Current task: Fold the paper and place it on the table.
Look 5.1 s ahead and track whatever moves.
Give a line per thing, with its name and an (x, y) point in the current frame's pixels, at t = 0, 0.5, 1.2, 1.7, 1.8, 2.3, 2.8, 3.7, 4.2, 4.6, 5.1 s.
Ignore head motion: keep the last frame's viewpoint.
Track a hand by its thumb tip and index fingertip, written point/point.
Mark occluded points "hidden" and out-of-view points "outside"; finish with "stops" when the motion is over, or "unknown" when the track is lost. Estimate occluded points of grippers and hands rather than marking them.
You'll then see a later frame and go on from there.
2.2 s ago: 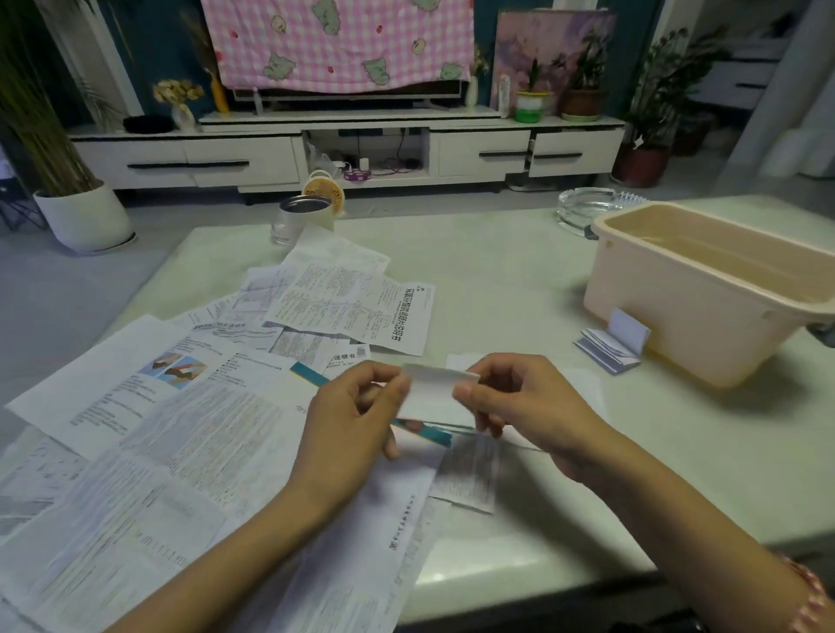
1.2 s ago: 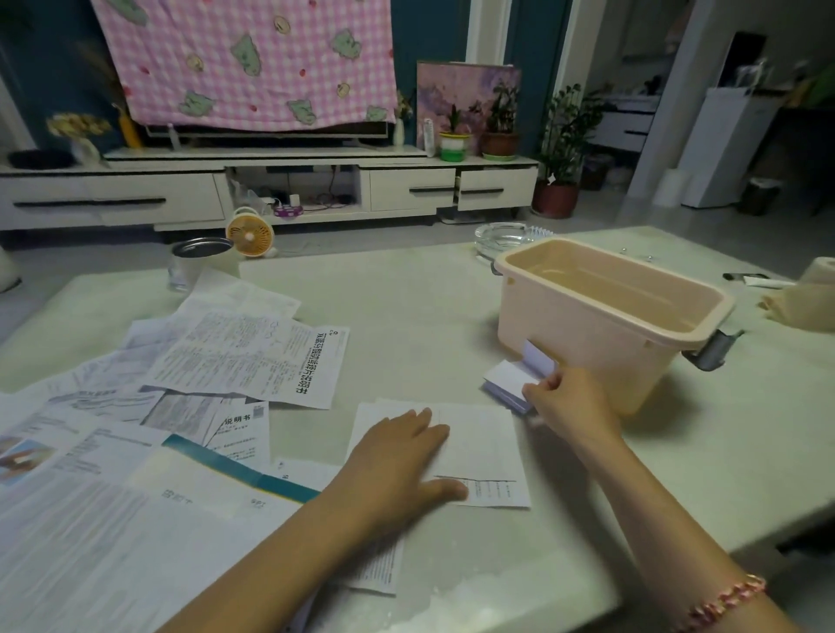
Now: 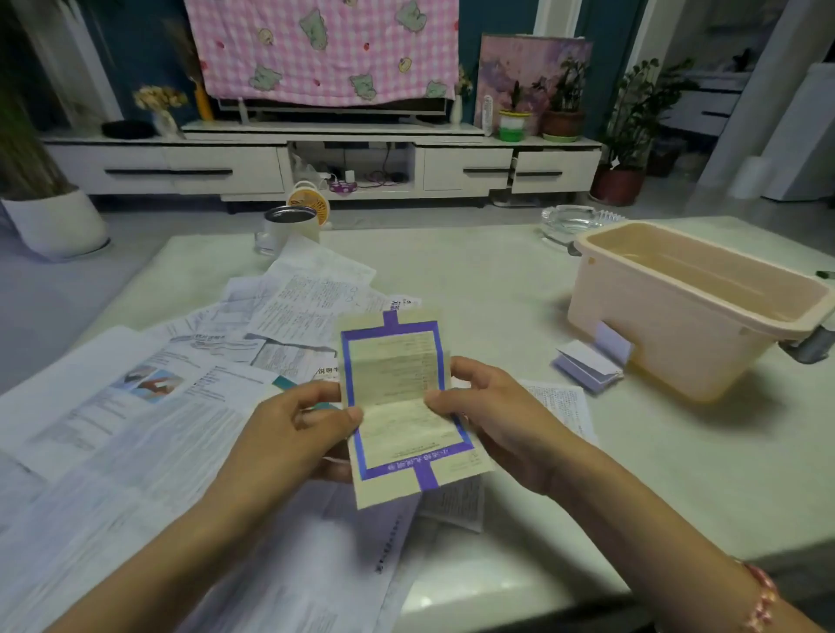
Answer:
purple-bordered leaflet with white back: (406, 405) (353, 456) (367, 504) (375, 440) (371, 440) (362, 457) (348, 435) (369, 450) (365, 473) (363, 468) (348, 484)
left hand: (361, 402)/(370, 393) (314, 409)/(345, 419) (368, 451)/(356, 428) (348, 446)/(360, 445) (337, 447)/(352, 434) (350, 454)/(361, 449) (340, 438)/(348, 437) (354, 446)/(354, 443) (363, 447)/(359, 447) (357, 441)/(356, 442) (344, 439)/(345, 455)
right hand: (425, 398)/(407, 376) (409, 423)/(375, 441) (353, 480)/(371, 465) (390, 418)/(379, 407) (401, 438)/(378, 414) (399, 407)/(365, 408) (410, 399)/(398, 367) (369, 450)/(360, 427) (354, 461)/(354, 459) (359, 448)/(363, 456) (344, 461)/(355, 473)

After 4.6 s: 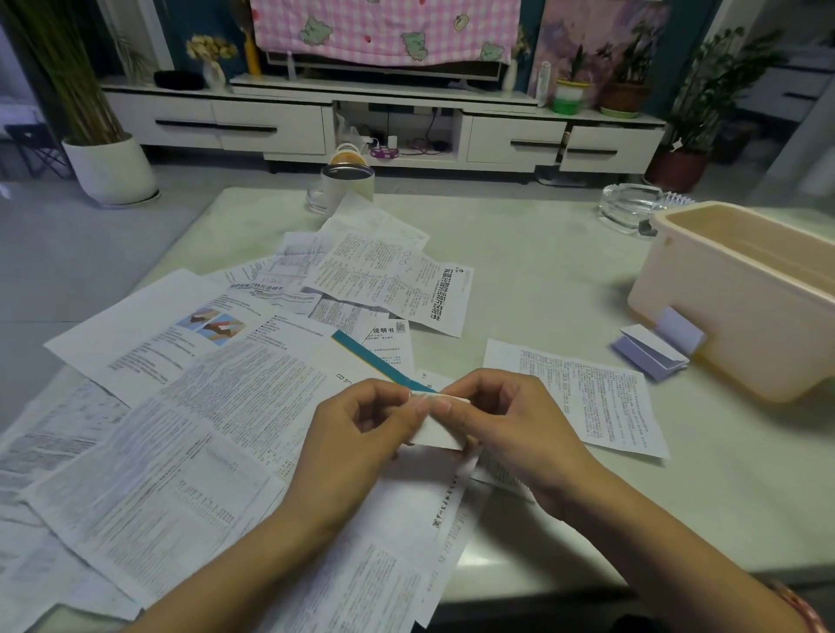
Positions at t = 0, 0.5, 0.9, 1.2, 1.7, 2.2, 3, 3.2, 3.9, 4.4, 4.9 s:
purple-bordered leaflet with white back: (437, 424) (424, 437) (419, 418) (613, 308) (654, 343) (674, 335) stops
small printed white leaflet: (578, 398) (578, 398) (578, 398) (578, 398) (578, 398) (578, 398) (602, 386) (589, 388) (573, 393) (598, 427) (528, 383)
left hand: (427, 398)/(424, 400) (416, 395)/(415, 411) (408, 384)/(413, 394) (423, 346)/(441, 342) (441, 384)/(463, 365) (446, 397)/(471, 381) (437, 397)/(465, 386) (430, 395)/(457, 382) (482, 393)/(461, 351) (486, 388)/(486, 374) (461, 377)/(460, 361)
right hand: (426, 406)/(430, 414) (413, 417)/(427, 429) (427, 417)/(437, 417) (621, 314)/(628, 315) (667, 355)/(675, 352) (579, 365)/(585, 347) (536, 396)/(546, 394) (542, 375)/(544, 379) (549, 330)/(519, 348) (491, 401)/(490, 386) (500, 358)/(502, 342)

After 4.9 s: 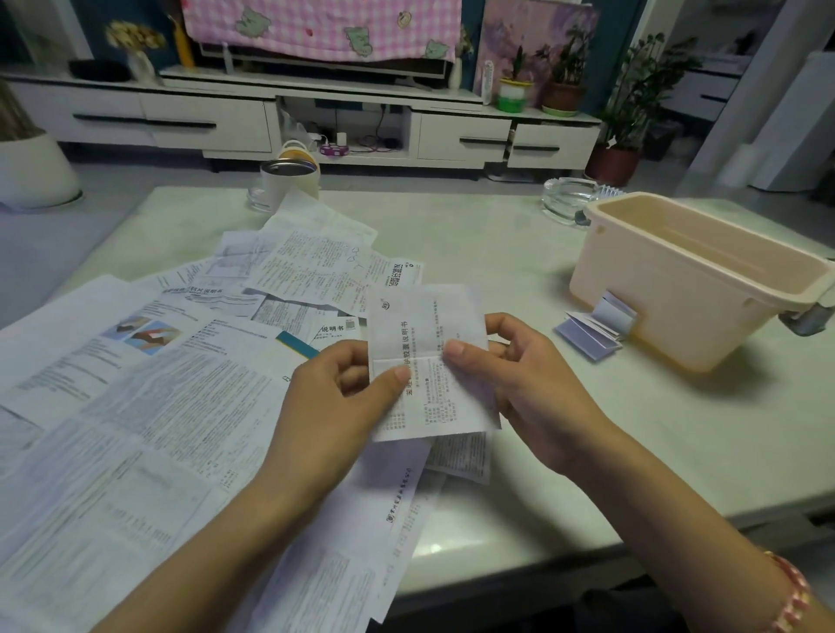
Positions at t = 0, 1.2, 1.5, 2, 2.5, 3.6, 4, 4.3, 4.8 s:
small printed white leaflet: (429, 362) (411, 416) (398, 421) (407, 392) (413, 408) (405, 413) (400, 390) (432, 347) (608, 299)
left hand: (406, 369)/(405, 354) (388, 344)/(410, 350) (392, 350)/(410, 351) (448, 389)/(463, 398) (435, 390)/(465, 412) (404, 355)/(433, 388) (394, 342)/(419, 378) (410, 335)/(427, 371) (479, 360)/(508, 365)
right hand: (444, 348)/(447, 332) (416, 403)/(417, 405) (402, 414)/(407, 399) (419, 380)/(414, 376) (427, 373)/(428, 380) (414, 364)/(413, 387) (412, 333)/(424, 373) (436, 307)/(444, 341) (614, 306)/(613, 313)

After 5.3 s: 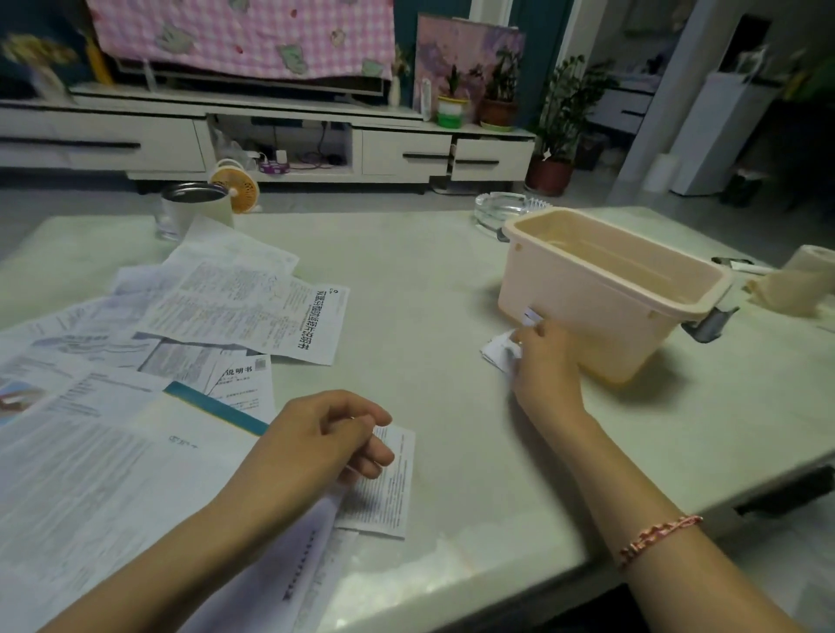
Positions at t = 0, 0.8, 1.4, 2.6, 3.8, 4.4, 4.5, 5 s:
large printed instruction sheet: (111, 529) (111, 529) (111, 529) (150, 589) (250, 426) (264, 405) (262, 411) (298, 451)
left hand: (365, 413)/(391, 416) (221, 458)/(257, 464) (132, 414)/(166, 410) (192, 445)/(213, 441) (88, 395)/(96, 399) (90, 401)/(124, 396) (94, 399)/(139, 394) (146, 375)/(234, 406)
right hand: (523, 357)/(517, 352) (466, 372)/(489, 343) (258, 460)/(284, 359) (247, 486)/(267, 448) (396, 341)/(398, 329) (367, 372)/(364, 370) (364, 372)/(360, 374) (325, 427)/(311, 426)

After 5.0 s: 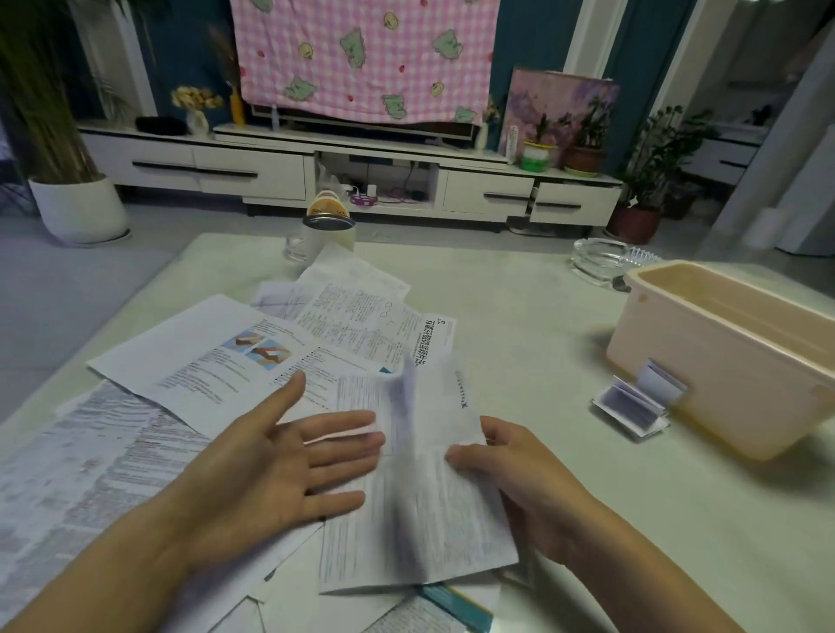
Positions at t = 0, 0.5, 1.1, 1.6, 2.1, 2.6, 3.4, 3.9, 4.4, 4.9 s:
large printed instruction sheet: (415, 476) (402, 471) (404, 497) (423, 467) (431, 489) (408, 466) (417, 459) (415, 471) (414, 490) (400, 516)
left hand: (319, 384)/(377, 423) (359, 425)/(357, 411) (352, 459)/(362, 460) (326, 378)/(392, 420) (354, 418)/(395, 443) (384, 455)/(396, 442) (392, 460)/(406, 454) (396, 457)/(405, 469) (391, 442)/(378, 449) (404, 436)/(390, 500)
right hand: (451, 457)/(438, 454) (451, 453)/(432, 438) (489, 419)/(457, 414) (441, 439)/(447, 447) (462, 463)/(469, 475) (440, 431)/(435, 404) (443, 458)/(439, 423) (406, 471)/(419, 395) (417, 480)/(408, 482) (400, 441)/(433, 514)

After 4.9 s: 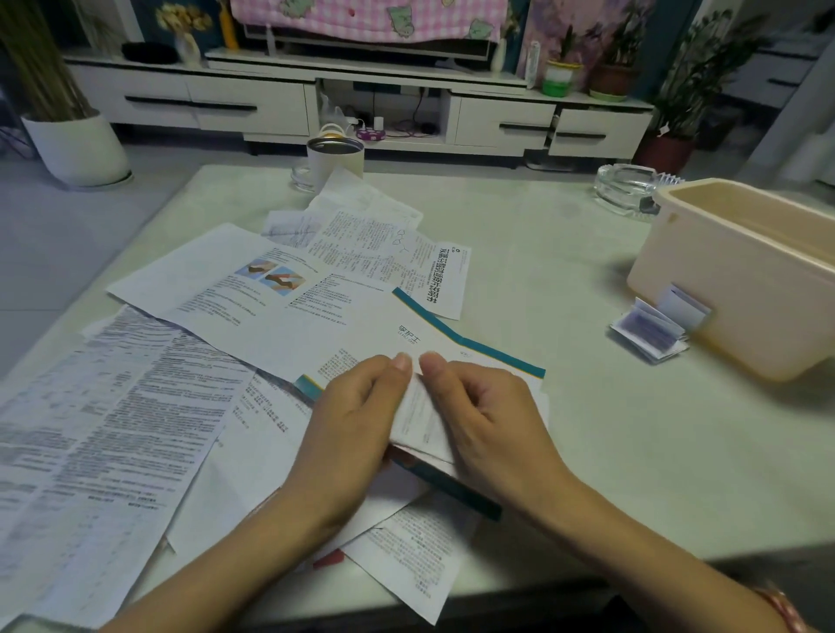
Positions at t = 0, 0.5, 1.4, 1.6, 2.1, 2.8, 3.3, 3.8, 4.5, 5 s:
large printed instruction sheet: (420, 415) (431, 410) (440, 392) (454, 384) (492, 344) (637, 329) (658, 314) stops
left hand: (422, 345)/(409, 405) (415, 348)/(410, 424) (437, 340)/(425, 417) (443, 356)/(463, 371) (421, 379)/(443, 392) (414, 406)/(441, 414) (412, 380)/(421, 377) (402, 511)/(381, 332) (404, 373)/(400, 359) (391, 347)/(336, 320)
right hand: (418, 348)/(451, 419) (454, 318)/(462, 395) (462, 321)/(441, 375) (476, 317)/(452, 358) (513, 329)/(507, 342) (640, 332)/(677, 335) (688, 282)/(694, 290) (492, 350)/(496, 332) (532, 288)/(492, 298) (426, 355)/(411, 335)

